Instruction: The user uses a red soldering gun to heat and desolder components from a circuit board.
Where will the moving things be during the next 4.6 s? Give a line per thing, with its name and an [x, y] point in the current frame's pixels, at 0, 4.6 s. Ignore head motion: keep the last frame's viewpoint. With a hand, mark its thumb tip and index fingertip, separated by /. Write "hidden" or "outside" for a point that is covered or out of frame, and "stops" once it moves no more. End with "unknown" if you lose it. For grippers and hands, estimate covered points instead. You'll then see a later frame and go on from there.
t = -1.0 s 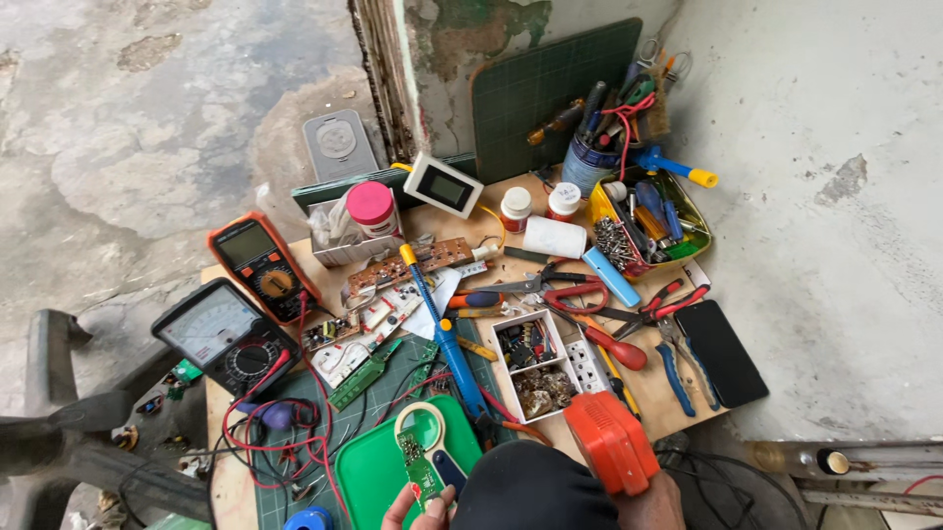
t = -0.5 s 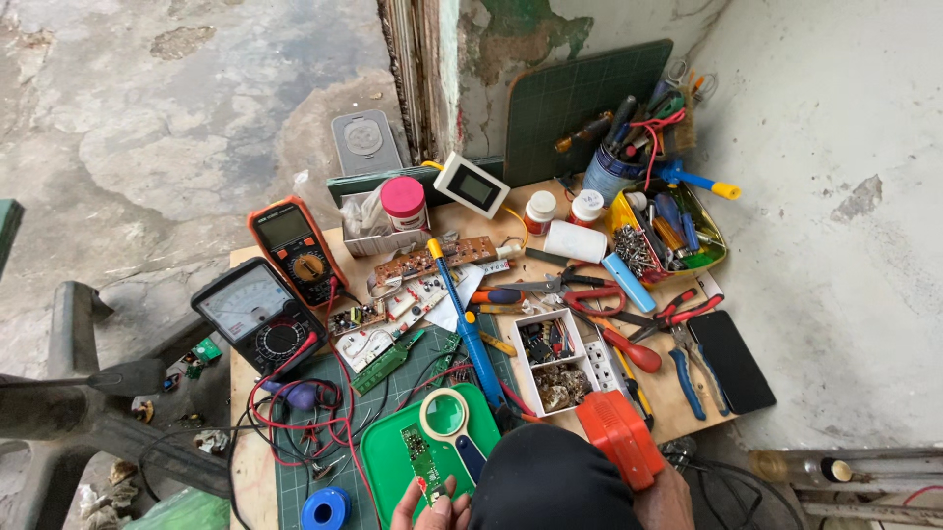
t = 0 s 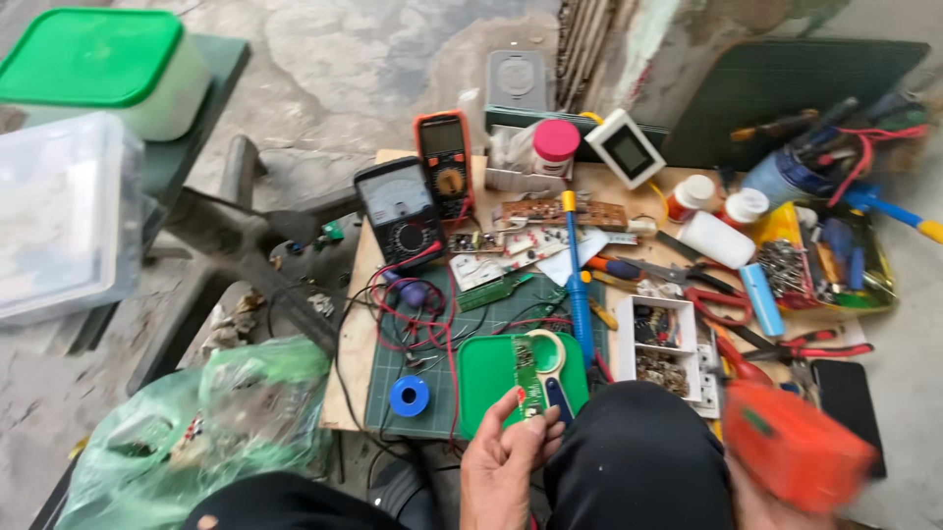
left hand: [534, 423]/[520, 397] [551, 435]/[540, 402]

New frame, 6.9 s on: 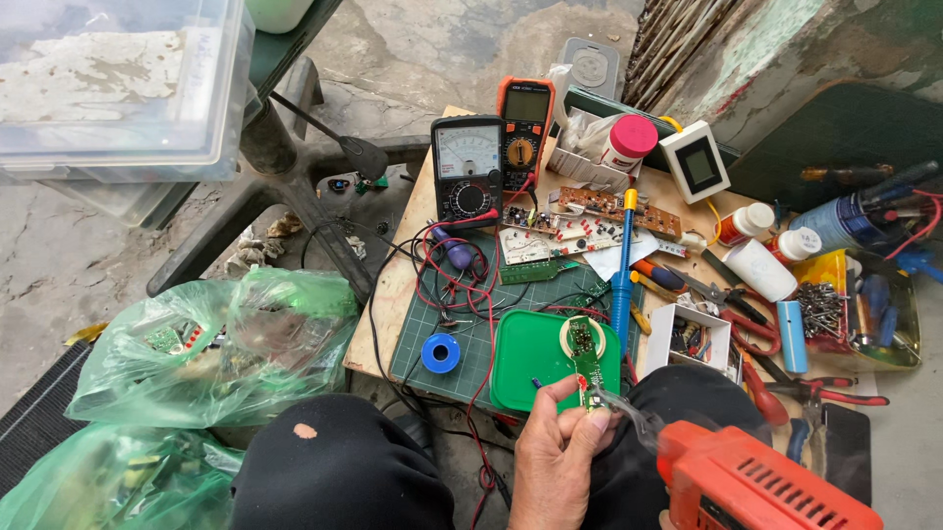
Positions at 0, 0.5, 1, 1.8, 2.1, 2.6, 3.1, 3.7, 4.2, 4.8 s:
red soldering gun: hidden hidden [787, 481] [657, 439] [606, 444] [593, 429] [592, 421] [593, 423] stops
small green circuit board: [585, 361] [587, 360] [587, 361] [507, 360] stops
left hand: [602, 417]/[584, 388] [602, 418]/[586, 388] [577, 408]/[577, 371] [475, 371]/[475, 373] stops

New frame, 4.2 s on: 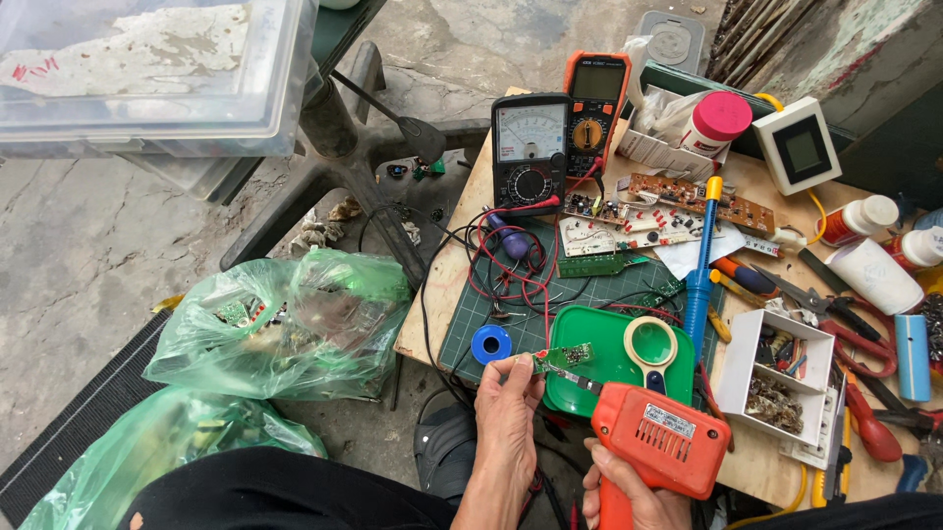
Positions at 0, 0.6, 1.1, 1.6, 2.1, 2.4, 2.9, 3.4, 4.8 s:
red soldering gun: [660, 436] [664, 437] [663, 436] [664, 433] [666, 433] [666, 433] [667, 434] [675, 434] [761, 457]
small green circuit board: [563, 356] [564, 359] [567, 357] [565, 357] [568, 361] [568, 361] [570, 366] [573, 362] [601, 363]
left hand: [526, 363]/[523, 371] [529, 363]/[526, 371] [531, 364]/[528, 369] [530, 364]/[529, 371] [529, 361]/[534, 374] [530, 359]/[534, 372] [533, 356]/[535, 371] [535, 358]/[542, 369] [560, 382]/[562, 372]
right hand: [598, 451]/[589, 448] [602, 452]/[593, 447] [602, 452]/[592, 446] [602, 448]/[593, 444] [604, 447]/[594, 444] [606, 447]/[594, 444] [607, 447]/[597, 445] [613, 447]/[601, 443] [683, 451]/[668, 438]

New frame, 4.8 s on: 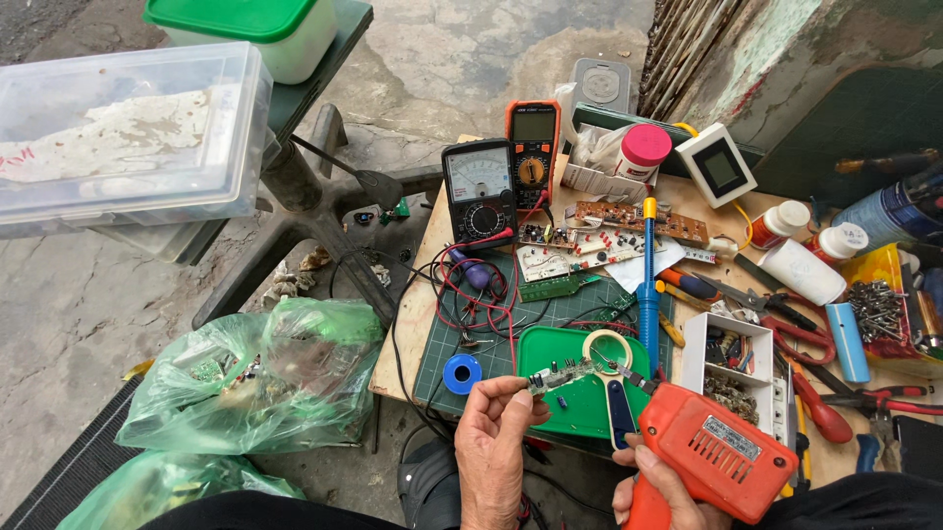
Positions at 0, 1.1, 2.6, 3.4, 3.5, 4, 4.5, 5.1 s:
red soldering gun: [715, 449] [713, 449] [710, 450] [710, 450] [709, 451] [729, 454] outside [750, 367]
small green circuit board: [558, 377] [568, 380] [569, 390] [571, 390] [572, 391] [578, 390] [556, 376] [475, 359]
left hand: [523, 399]/[525, 390] [529, 407]/[527, 391] [530, 410]/[531, 393] [531, 411]/[533, 394] [532, 412]/[533, 393] [535, 409]/[539, 391] [530, 403]/[516, 373] [457, 388]/[446, 370]
right hand: [645, 453]/[633, 443] [641, 452]/[629, 444] [642, 451]/[630, 446] [641, 452]/[629, 447] [641, 450]/[630, 445] [654, 455]/[645, 448] outside [738, 411]/[762, 398]

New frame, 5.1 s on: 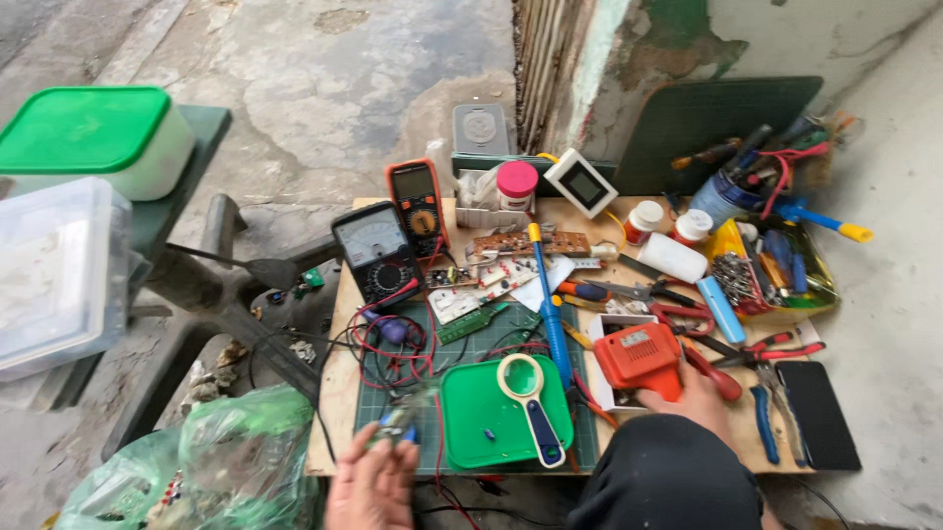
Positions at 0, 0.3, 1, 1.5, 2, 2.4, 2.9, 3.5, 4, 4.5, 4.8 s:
small green circuit board: [401, 418] [461, 384] [480, 378] [479, 373] [483, 375] [486, 373] stops
cream and blue magnifying glass: [528, 397] [528, 397] [561, 338] [505, 383] [504, 385] [505, 387] [508, 385] stops
left hand: [387, 452]/[375, 437] [440, 408]/[436, 395] [452, 398]/[450, 388] [458, 393]/[456, 382] [463, 395]/[462, 385] stops
right hand: [644, 399]/[663, 381] [656, 385]/[645, 372] [570, 349]/[565, 367] [512, 394]/[507, 405] [513, 399]/[511, 410] [516, 400]/[514, 411] [517, 397]/[514, 407] [519, 396]/[515, 398] [523, 397]/[517, 400] stops

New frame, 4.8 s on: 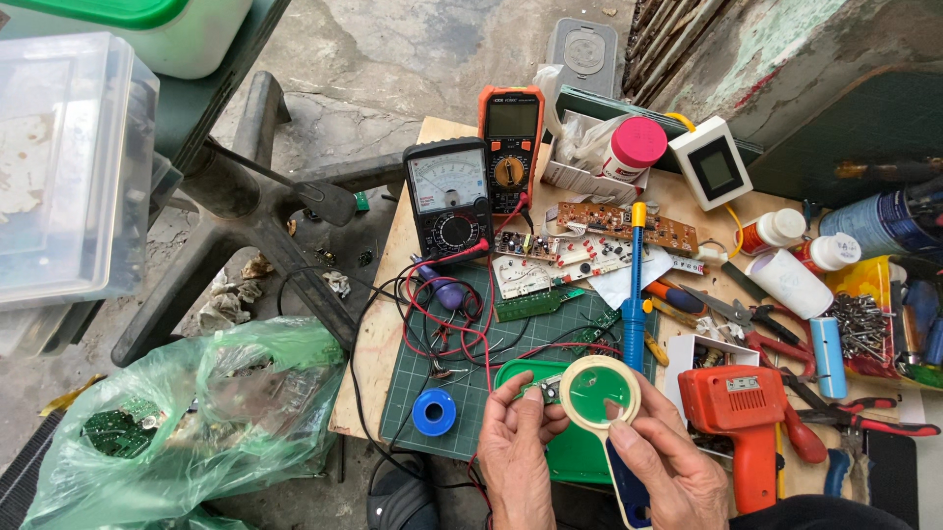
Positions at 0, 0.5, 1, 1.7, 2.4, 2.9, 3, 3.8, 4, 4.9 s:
small green circuit board: [573, 384] [573, 382] [574, 382] [570, 381] [574, 407] [454, 393] [408, 346] hidden hidden hidden
cream and blue magnifying glass: [609, 424] [610, 421] [611, 420] [674, 395] [586, 418] stops
narrow brown and dark green circuit board: [600, 328] [600, 328] [600, 328] [600, 328] [600, 328] [600, 328] [600, 328] [600, 328] [593, 326] [634, 288]
left hand: [533, 399]/[532, 382] [534, 396]/[532, 381] [535, 395]/[534, 380] [534, 396]/[533, 382] [528, 408]/[526, 380] [446, 381]/[446, 372] [399, 341]/[406, 337] [575, 314]/[572, 306] [581, 329]/[570, 338] [623, 315]/[615, 317]
right hand: [616, 441]/[603, 443] [619, 438]/[604, 428] [621, 436]/[605, 424] [676, 406]/[662, 394] [635, 427]/[616, 402] [537, 479]/[526, 417] [573, 440]/[561, 386] [746, 337]/[731, 294] [763, 343]/[747, 309] [799, 328]/[767, 318]

